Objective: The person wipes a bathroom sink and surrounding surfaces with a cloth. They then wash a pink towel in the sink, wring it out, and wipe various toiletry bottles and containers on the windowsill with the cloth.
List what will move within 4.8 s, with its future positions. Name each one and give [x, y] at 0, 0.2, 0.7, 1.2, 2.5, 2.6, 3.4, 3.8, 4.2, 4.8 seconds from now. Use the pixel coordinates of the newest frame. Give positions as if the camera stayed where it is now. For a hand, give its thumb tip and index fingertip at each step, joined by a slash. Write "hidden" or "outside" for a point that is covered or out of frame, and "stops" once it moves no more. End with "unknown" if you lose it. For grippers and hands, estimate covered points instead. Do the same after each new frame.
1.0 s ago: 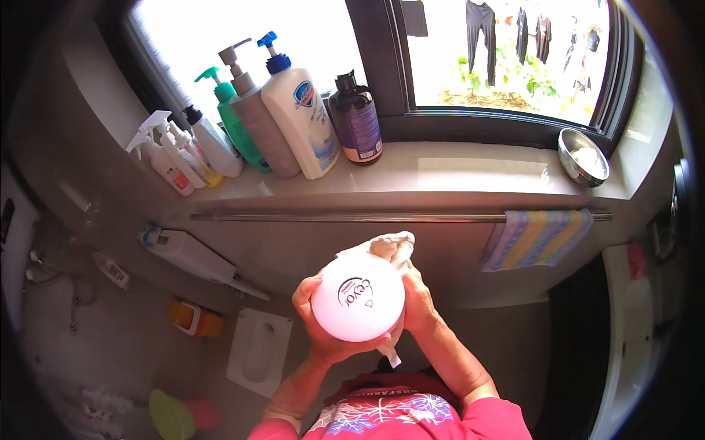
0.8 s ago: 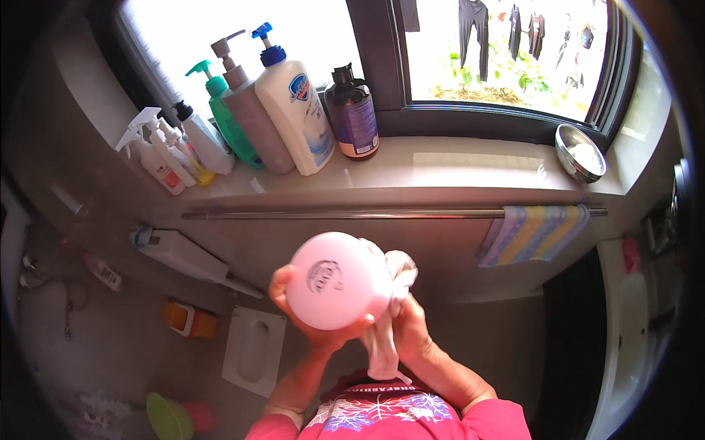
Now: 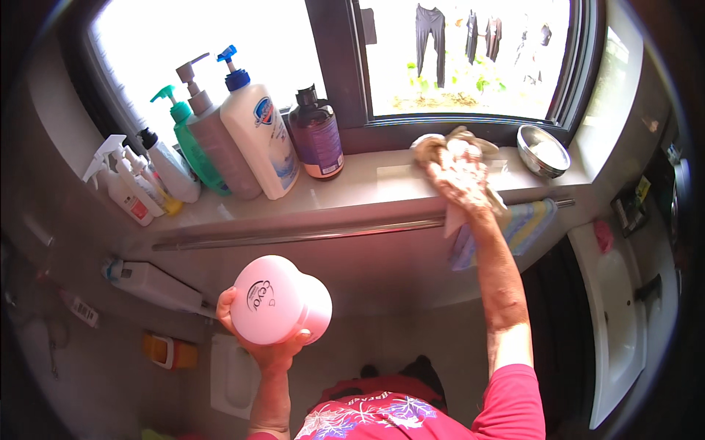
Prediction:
pink round jar: [281, 301] [314, 297] [369, 225] [465, 147] [497, 148] stops
off-white cleaning cloth: [454, 159] [421, 162] [471, 174] [508, 186] [393, 171] [392, 178] [348, 177] [367, 261] [354, 250] [384, 277]
dark purple bottle: [316, 136] [316, 136] [316, 136] [316, 136] [322, 130] [326, 129] [339, 236] [323, 253] [312, 283] [332, 286]
left hand: [314, 329]/[233, 288] [344, 333]/[263, 277] [400, 264]/[314, 200] [490, 174]/[436, 129] [349, 149]/[297, 132] [353, 147]/[305, 132] [383, 266]/[323, 219] [361, 285]/[318, 244] [352, 314]/[298, 263] [366, 326]/[319, 264]
right hand: [437, 168]/[449, 149] [395, 176]/[398, 160] [456, 183]/[453, 165] [508, 206]/[510, 189] [400, 212]/[387, 185] [406, 209]/[397, 185] [355, 224]/[350, 194] [353, 290]/[355, 267] [351, 285]/[337, 263] [357, 327]/[377, 257]

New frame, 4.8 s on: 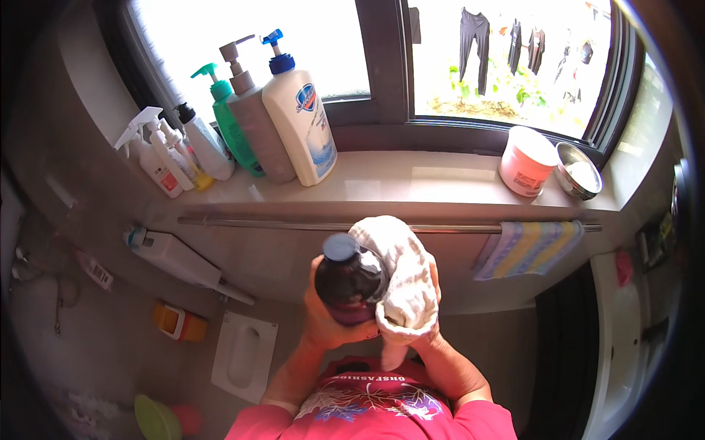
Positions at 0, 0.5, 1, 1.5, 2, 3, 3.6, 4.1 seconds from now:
off-white cleaning cloth: [401, 277] [389, 292] [415, 306] [407, 306] [449, 279] [393, 276] [390, 295] [391, 272]
dark purple bottle: [348, 280] [357, 286] [379, 310] [378, 308] [385, 302] [369, 302] [330, 261] [337, 300]
left hand: [376, 324]/[338, 257] [390, 315]/[347, 265] [393, 345]/[379, 282] [389, 348]/[376, 282] [400, 332]/[378, 273] [389, 339]/[369, 274] [355, 297]/[328, 243] [343, 347]/[349, 267]
right hand: [367, 324]/[397, 257] [383, 301]/[387, 270] [398, 319]/[384, 279] [395, 315]/[390, 274] [394, 291]/[398, 263] [384, 269]/[375, 259] [382, 292]/[374, 275] [404, 265]/[405, 244]

